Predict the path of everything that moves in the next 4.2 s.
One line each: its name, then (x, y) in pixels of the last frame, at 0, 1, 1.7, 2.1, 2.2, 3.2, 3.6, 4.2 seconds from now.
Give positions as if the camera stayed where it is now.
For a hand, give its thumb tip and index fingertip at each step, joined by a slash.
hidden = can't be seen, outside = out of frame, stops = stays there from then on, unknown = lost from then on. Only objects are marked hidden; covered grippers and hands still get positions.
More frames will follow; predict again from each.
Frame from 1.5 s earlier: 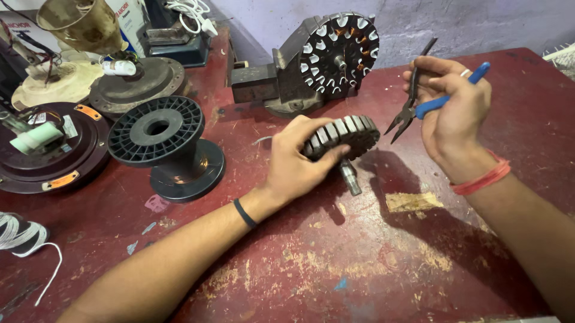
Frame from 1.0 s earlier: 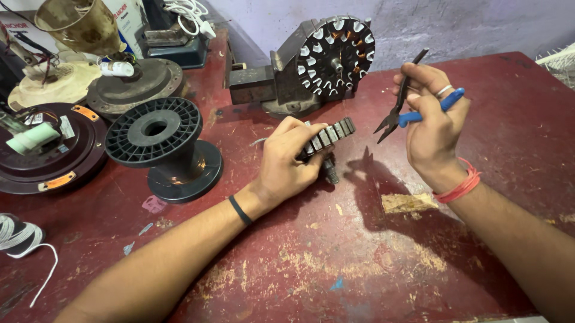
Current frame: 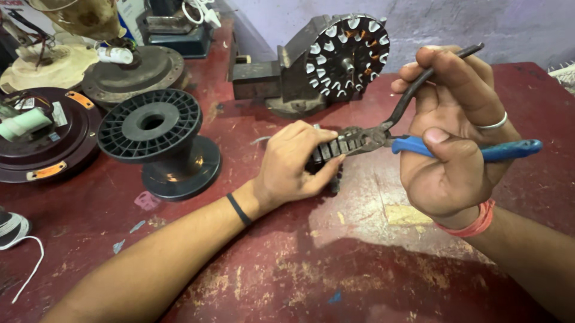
needle-nose pliers with one blue handle: (395, 136) (387, 131) (395, 124) (393, 129) (391, 131) (389, 130) (396, 115) (393, 141)
left hand: (340, 157)/(332, 136) (345, 156)/(339, 129) (347, 158)/(338, 133) (347, 158)/(342, 131) (349, 160)/(343, 129) (347, 157)/(343, 128) (343, 156)/(339, 129) (339, 161)/(334, 136)
right hand: (436, 139)/(443, 70) (419, 136)/(419, 55) (438, 123)/(440, 34) (428, 135)/(434, 44) (424, 136)/(431, 49) (420, 130)/(413, 57) (440, 99)/(435, 47) (384, 149)/(392, 141)

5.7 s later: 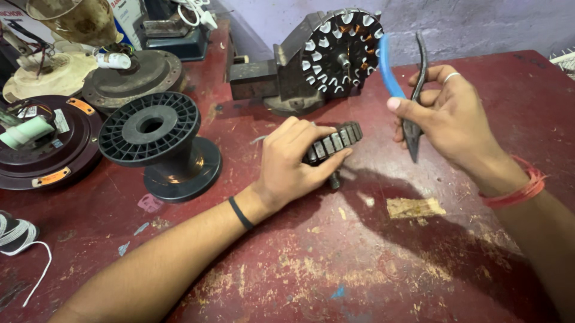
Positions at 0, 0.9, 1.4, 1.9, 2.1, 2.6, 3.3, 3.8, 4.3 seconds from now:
needle-nose pliers with one blue handle: (410, 112) hidden hidden (379, 147) (377, 147) (384, 147) (398, 133) (385, 153) (406, 157)
right hand: (400, 101)/(411, 85) (388, 124)/(394, 103) (390, 143)/(384, 135) (370, 142)/(368, 134) (367, 144)/(366, 134) (371, 144)/(366, 134) (386, 127)/(383, 121) (368, 146)/(366, 139) (374, 142)/(373, 132)

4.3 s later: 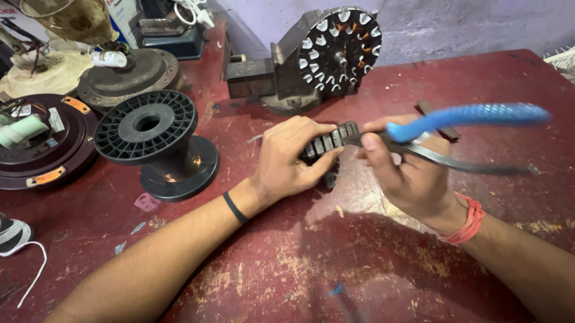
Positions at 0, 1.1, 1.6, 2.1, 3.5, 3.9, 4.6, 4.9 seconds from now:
needle-nose pliers with one blue handle: (399, 139) (395, 121) (428, 146) stops
brown strip of sandpaper: (439, 126) (439, 126) (439, 126) (436, 106) (341, 137) (345, 121) (354, 124) (356, 119)
right hand: (369, 136)/(368, 127) (393, 133)/(405, 123) (427, 119)/(440, 97) (430, 120)/(435, 114) (337, 151)/(341, 143) (341, 139)/(351, 130) (345, 127)/(355, 127) (346, 124)/(355, 126)

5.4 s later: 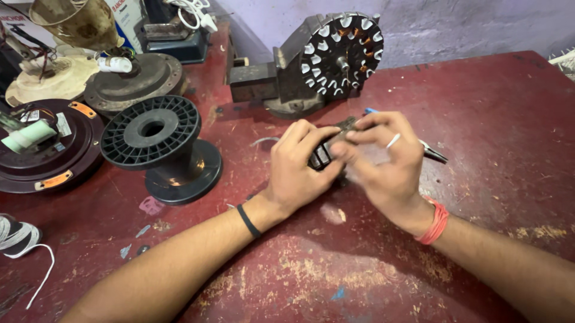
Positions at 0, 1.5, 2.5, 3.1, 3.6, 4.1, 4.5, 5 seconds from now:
brown strip of sandpaper: (342, 133) (351, 130) (352, 129) (346, 128) (355, 126) stops
right hand: (342, 142)/(356, 136) (347, 126)/(356, 127) (350, 126)/(356, 126) (343, 138)/(355, 135) (354, 122)/(359, 127) (343, 138)/(356, 134) (343, 130)/(355, 125) (356, 124)/(360, 130)

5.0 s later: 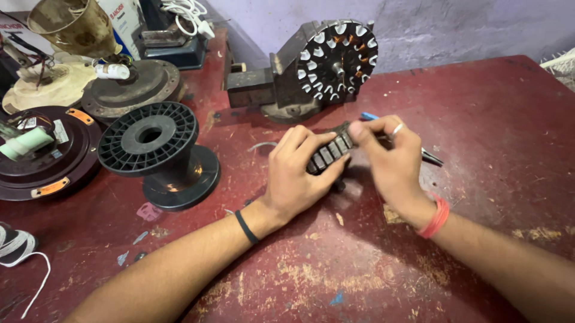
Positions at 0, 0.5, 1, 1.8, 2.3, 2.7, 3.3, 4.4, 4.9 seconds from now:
brown strip of sandpaper: (349, 131) (348, 130) (374, 132) (379, 131) (382, 130) (379, 131) (345, 133) (348, 136) (382, 129)
left hand: (342, 159)/(332, 136) (339, 160)/(333, 135) (342, 157)/(332, 135) (332, 163)/(330, 125) (328, 165)/(324, 140) (339, 160)/(333, 133) stops
right hand: (353, 128)/(357, 134) (341, 148)/(350, 140) (354, 120)/(353, 126) (364, 122)/(360, 125) (365, 120)/(358, 122) (357, 122)/(353, 118) (353, 134)/(357, 129) (339, 145)/(353, 139) (359, 127)/(361, 127)

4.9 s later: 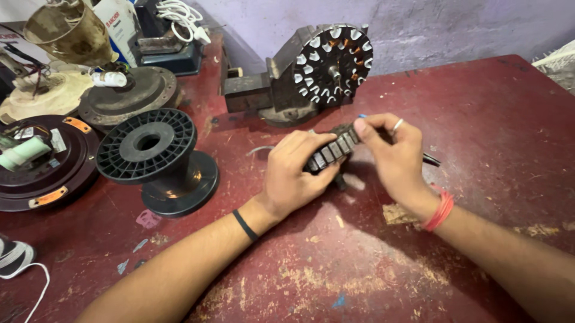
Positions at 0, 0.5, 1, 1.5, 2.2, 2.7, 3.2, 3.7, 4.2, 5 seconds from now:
slotted metal stator core with shaft: (332, 150) (326, 154) (332, 149) (325, 154) (320, 156) (331, 149) (322, 157) (333, 148) (324, 158) (325, 156)
brown strip of sandpaper: (377, 132) (345, 136) (380, 134) (344, 134) (339, 136) (377, 133) (348, 124) (376, 127) (353, 125) (342, 131)
right hand: (355, 130)/(356, 130) (344, 148)/(354, 144) (356, 125)/(360, 135) (343, 144)/(353, 143) (340, 144)/(348, 143) (349, 124)/(351, 132) (337, 152)/(344, 149) (353, 125)/(357, 132) (337, 141)/(343, 138) (341, 138)/(346, 139)

